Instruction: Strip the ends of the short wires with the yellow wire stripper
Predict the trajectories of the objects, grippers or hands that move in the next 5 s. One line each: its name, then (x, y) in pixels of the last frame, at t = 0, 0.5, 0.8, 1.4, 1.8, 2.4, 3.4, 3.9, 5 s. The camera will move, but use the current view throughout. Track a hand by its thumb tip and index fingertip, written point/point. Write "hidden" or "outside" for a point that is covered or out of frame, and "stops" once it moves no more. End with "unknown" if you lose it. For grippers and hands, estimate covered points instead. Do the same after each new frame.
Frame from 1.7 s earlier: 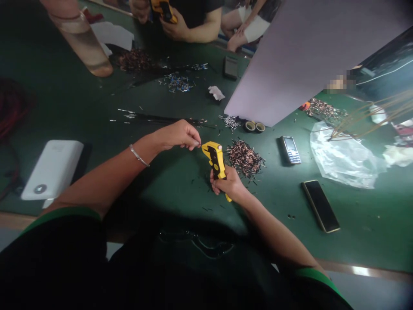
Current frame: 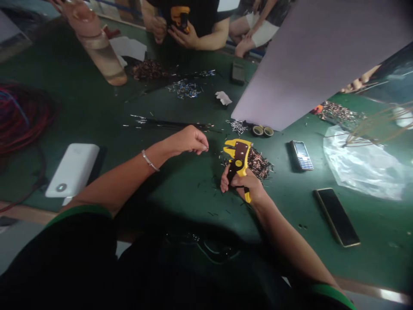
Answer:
yellow wire stripper: (239, 159) (244, 157) (239, 161) (233, 165) (232, 166) (231, 166) (230, 164) (234, 162) (244, 158)
short black wire: (209, 149) (214, 156) (214, 149) (215, 151) (215, 152) (214, 153) (214, 151) (212, 150) (220, 167)
left hand: (205, 150)/(207, 152) (211, 156)/(213, 159) (210, 149)/(213, 151) (214, 152)/(214, 156) (213, 154)/(213, 156) (211, 154)/(213, 157) (212, 152)/(212, 153) (210, 151)/(210, 152) (215, 168)/(218, 172)
right hand: (234, 184)/(228, 175) (236, 179)/(230, 168) (231, 186)/(224, 172) (227, 192)/(219, 177) (224, 192)/(219, 179) (221, 190)/(221, 182) (221, 187)/(222, 180) (226, 186)/(224, 178) (231, 178)/(230, 167)

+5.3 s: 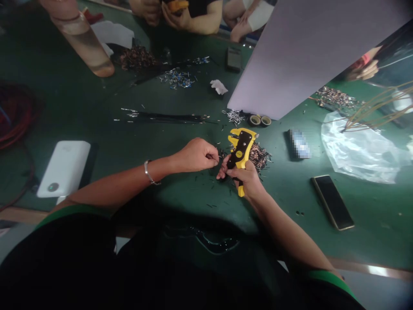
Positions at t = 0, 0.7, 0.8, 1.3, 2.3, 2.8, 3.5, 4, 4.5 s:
yellow wire stripper: (241, 149) (247, 148) (247, 150) (237, 154) (238, 155) (240, 155) (245, 151) (236, 156) (236, 158)
short black wire: (219, 160) (215, 142) (216, 139) (215, 139) (217, 142) (217, 142) (219, 145) (223, 158) (225, 161)
left hand: (215, 163)/(217, 167) (212, 144)/(213, 148) (211, 140)/(212, 143) (213, 139)/(213, 144) (213, 142)/(214, 147) (213, 141)/(213, 146) (214, 147)/(215, 151) (220, 160)/(222, 166) (219, 163)/(223, 167)
right hand: (228, 173)/(228, 163) (233, 171)/(233, 160) (231, 173)/(230, 160) (226, 180)/(221, 165) (226, 180)/(221, 166) (226, 182)/(221, 166) (230, 177)/(225, 161) (222, 177)/(220, 169) (222, 175)/(223, 172)

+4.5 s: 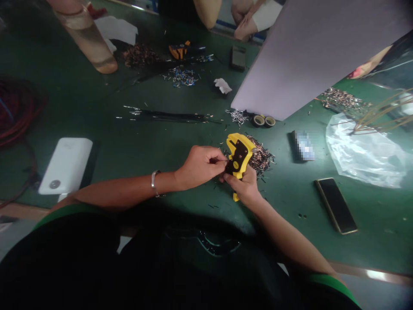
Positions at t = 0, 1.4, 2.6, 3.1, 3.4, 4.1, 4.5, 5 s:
yellow wire stripper: (238, 158) (232, 155) (235, 148) (273, 150) (273, 169) (219, 181) (250, 176) (274, 179)
short black wire: (228, 161) (226, 157) (220, 142) (211, 134) (208, 133) stops
left hand: (221, 163)/(225, 168) (222, 158)/(226, 160) (219, 143)/(220, 144) (208, 135)/(209, 136) (205, 134)/(206, 135) stops
right hand: (224, 175)/(225, 172) (225, 172)/(226, 170) (228, 167)/(230, 161) (253, 172)/(252, 160) (256, 188)/(255, 175) (237, 193)/(233, 184) (264, 189)/(259, 178) (286, 195)/(282, 179)

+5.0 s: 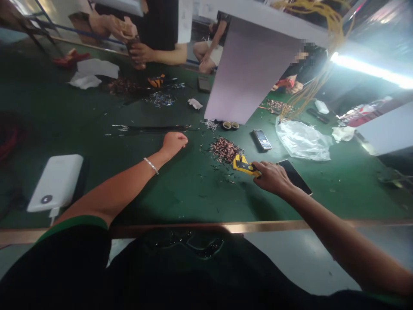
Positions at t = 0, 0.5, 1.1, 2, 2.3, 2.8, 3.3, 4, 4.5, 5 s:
yellow wire stripper: (247, 167) (241, 186) (243, 165) (237, 148) (230, 146) (234, 155) (249, 147) (213, 165) (210, 168) (225, 153)
short black wire: (188, 140) (192, 144) (192, 144) (192, 144) (191, 144) (190, 145) (189, 145) (193, 142) (193, 144) (197, 140)
left hand: (186, 141)/(187, 142) (191, 145)/(192, 146) (190, 144)/(191, 145) (188, 144)/(189, 145) (188, 143)/(189, 145) (188, 144)/(189, 146) (189, 144)/(189, 146) (192, 143)/(192, 144) (193, 145)/(193, 145) (194, 142)/(195, 144)
right hand: (257, 177)/(252, 166) (252, 197)/(245, 185) (251, 176)/(250, 172) (239, 157)/(243, 156) (236, 155)/(238, 152) (241, 165)/(243, 160) (247, 161)/(247, 158) (217, 179)/(212, 167) (218, 179)/(211, 164) (221, 171)/(216, 161)

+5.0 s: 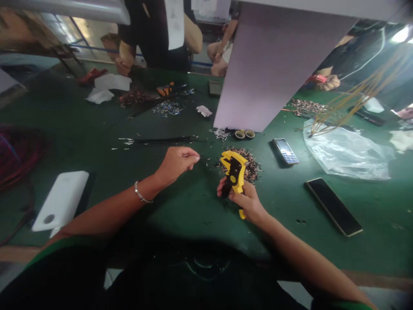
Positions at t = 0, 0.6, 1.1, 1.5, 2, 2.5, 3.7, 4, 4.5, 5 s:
yellow wire stripper: (234, 174) (228, 180) (228, 182) (228, 183) (228, 183) (225, 185) (221, 182) (227, 180) (237, 173) (240, 175)
short black wire: (201, 157) (207, 166) (207, 168) (207, 170) (207, 170) (206, 170) (202, 169) (205, 169) (216, 183) (220, 193)
left hand: (198, 159)/(198, 160) (204, 168)/(206, 169) (205, 169)/(205, 171) (206, 171)/(206, 173) (205, 172)/(205, 174) (204, 172)/(205, 175) (203, 170)/(204, 173) (204, 170)/(205, 173) (211, 184)/(216, 189) (217, 194)/(221, 200)
right hand: (229, 197)/(223, 183) (228, 207)/(216, 194) (228, 209)/(216, 196) (227, 210)/(215, 198) (223, 208)/(218, 201) (221, 208)/(219, 201) (218, 205)/(219, 199) (224, 205)/(220, 196) (223, 193)/(223, 184) (222, 197)/(223, 190)

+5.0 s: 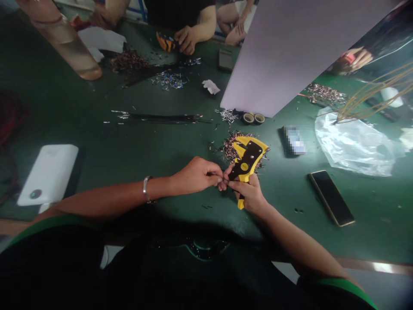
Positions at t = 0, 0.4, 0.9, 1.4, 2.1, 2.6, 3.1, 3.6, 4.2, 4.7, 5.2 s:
yellow wire stripper: (247, 161) (247, 160) (237, 166) (234, 171) (233, 172) (231, 170) (231, 167) (231, 168) (229, 168) (225, 167) (224, 164)
short black wire: (223, 178) (220, 174) (213, 150) (214, 154) (213, 155) (212, 154) (209, 153) (212, 154) (211, 153) (210, 150) (209, 149)
left hand: (220, 180)/(224, 185) (217, 177)/(218, 180) (212, 151)/(210, 151) (213, 157)/(211, 156) (212, 158)/(211, 157) (210, 157)/(210, 155) (208, 156)/(208, 155) (210, 156)/(209, 155) (209, 155)/(210, 153) (209, 153)/(209, 151) (208, 151)/(209, 149)
right hand: (225, 182)/(227, 176) (228, 182)/(231, 175) (229, 195)/(222, 180) (226, 201)/(219, 187) (221, 195)/(221, 189) (219, 193)/(221, 187) (221, 193)/(220, 184) (222, 196)/(219, 186) (218, 191)/(219, 185) (214, 184)/(218, 183) (214, 181)/(216, 180)

